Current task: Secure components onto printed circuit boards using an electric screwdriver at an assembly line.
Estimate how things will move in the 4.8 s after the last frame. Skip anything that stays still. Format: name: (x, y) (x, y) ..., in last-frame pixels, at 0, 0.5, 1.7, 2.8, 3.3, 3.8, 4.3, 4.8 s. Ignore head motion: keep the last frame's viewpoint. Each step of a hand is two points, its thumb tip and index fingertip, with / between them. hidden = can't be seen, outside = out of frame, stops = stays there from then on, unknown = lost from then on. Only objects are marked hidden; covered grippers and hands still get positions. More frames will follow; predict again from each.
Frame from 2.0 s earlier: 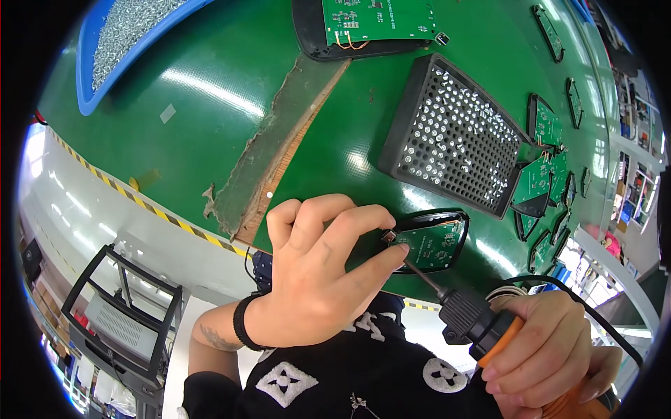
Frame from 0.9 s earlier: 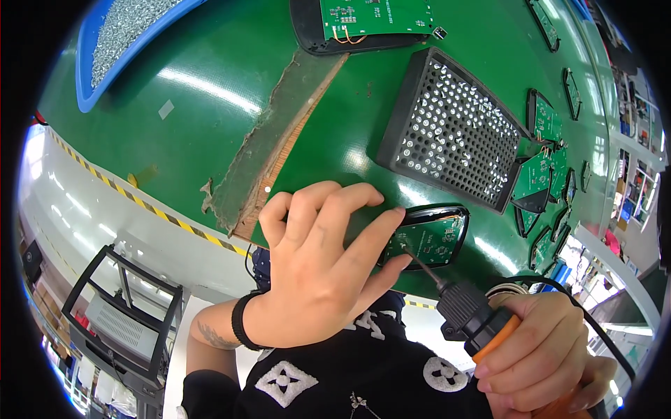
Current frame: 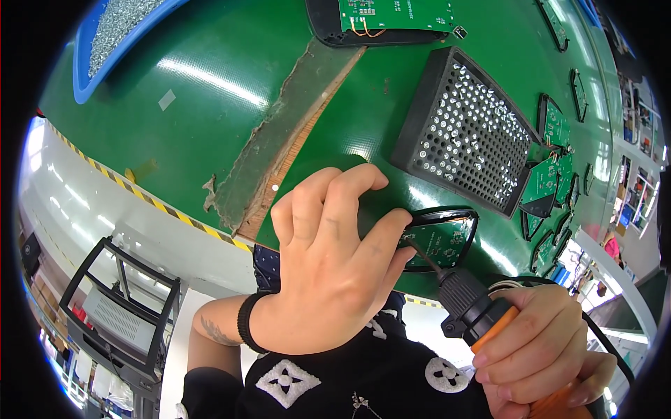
orange electric screwdriver: (499, 333) (495, 337) (591, 378) (636, 236) (620, 223) (524, 362) (500, 350) (500, 346)
green circuit board in black housing: hidden hidden outside (397, 285) (411, 239) (411, 234) stops

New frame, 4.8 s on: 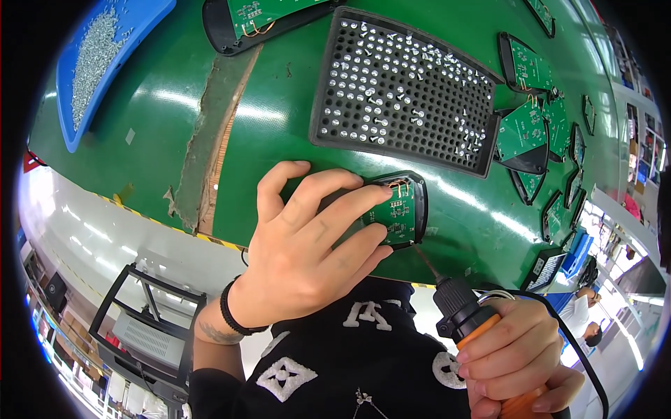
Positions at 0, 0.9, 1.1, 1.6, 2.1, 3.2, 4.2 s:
orange electric screwdriver: (482, 335) (569, 238) (566, 207) (559, 245) (425, 332) (425, 342) (402, 335)
left hand: (365, 249)/(368, 234) (337, 252)/(329, 216) (329, 245)/(318, 207) (333, 243)/(323, 208) (334, 248)/(330, 207) (316, 249)/(311, 237) (322, 253)/(315, 248)

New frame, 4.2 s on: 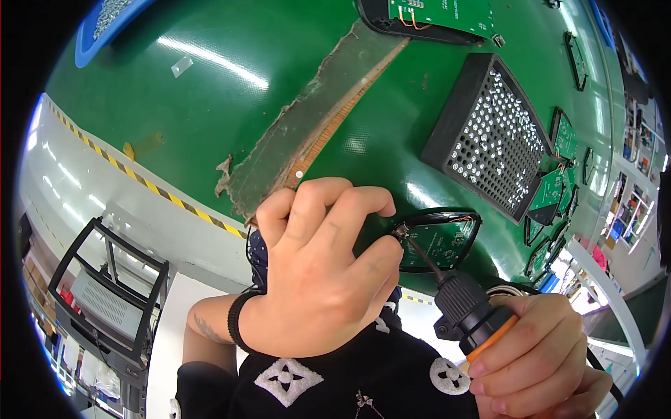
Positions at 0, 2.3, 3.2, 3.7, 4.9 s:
orange electric screwdriver: (495, 341) hidden (536, 380) (492, 361) (492, 354)
green circuit board in black housing: hidden outside (435, 245) (404, 239) (410, 245)

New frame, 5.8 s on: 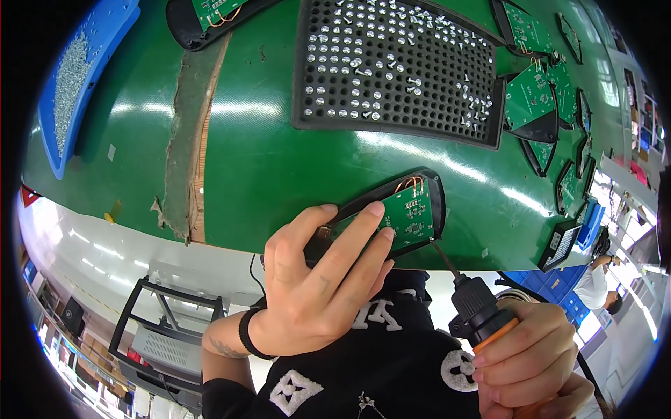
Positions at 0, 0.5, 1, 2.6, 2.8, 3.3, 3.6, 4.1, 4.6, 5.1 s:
orange electric screwdriver: (498, 338) (521, 331) (601, 211) (486, 336) (488, 336) (485, 336) (456, 339) (619, 375) (641, 325) hidden
green circuit board in black housing: (386, 220) (389, 222) (409, 213) hidden (415, 210) (415, 209) (417, 208) (422, 241) hidden hidden
left hand: (368, 262)/(376, 235) (371, 264)/(383, 235) (367, 241)/(352, 201) unknown
right hand: outside/(562, 414) (524, 403)/(607, 381) (633, 300)/(638, 254) unknown

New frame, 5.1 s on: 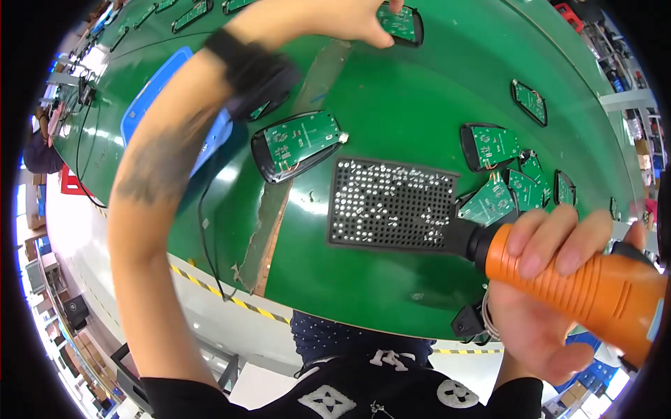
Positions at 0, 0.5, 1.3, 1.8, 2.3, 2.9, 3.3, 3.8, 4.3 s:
orange electric screwdriver: (556, 274) (490, 249) (512, 288) (475, 380) (465, 373) (463, 371) (454, 364) (510, 306) (474, 267)
green circuit board in black housing: (396, 24) (377, 312) (395, 294) (393, 290) (393, 290) (393, 290) (394, 291) (390, 295) (389, 294)
left hand: (381, 47)/(382, 13) (367, 334)/(374, 316) (393, 321)/(394, 300) (385, 315)/(391, 295) unknown
right hand: (586, 317)/(584, 262) (506, 245)/(506, 245) (553, 336)/(590, 276) outside outside outside outside/(461, 414) (531, 374)/(579, 333) (509, 334)/(526, 303)

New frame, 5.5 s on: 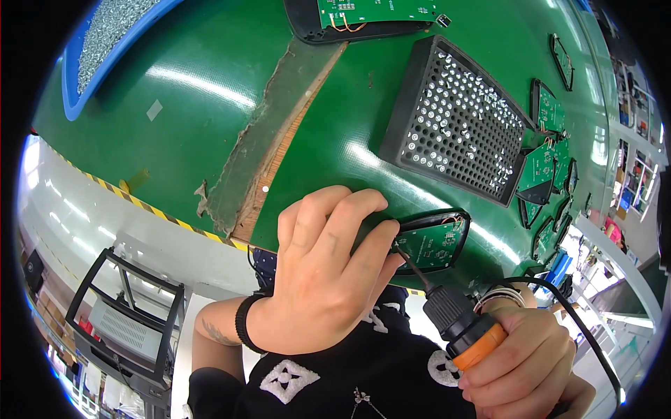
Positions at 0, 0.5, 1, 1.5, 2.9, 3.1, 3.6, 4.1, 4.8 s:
orange electric screwdriver: (482, 350) (483, 345) (471, 343) (597, 375) (612, 235) (607, 236) (606, 222) (584, 313) (509, 347)
green circuit board in black housing: (428, 242) (428, 241) (429, 242) (504, 233) hidden hidden hidden hidden hidden
green circuit board in black housing: (365, 12) (365, 12) (365, 12) (365, 12) (410, 228) (413, 231) (409, 229) stops
left hand: (382, 263)/(392, 230) (383, 264)/(394, 230) (384, 266)/(394, 235) (489, 187)/(499, 156) (365, 297)/(396, 283) (372, 298)/(400, 274) (375, 270)/(402, 236) (380, 268)/(414, 239) (385, 259)/(413, 238)

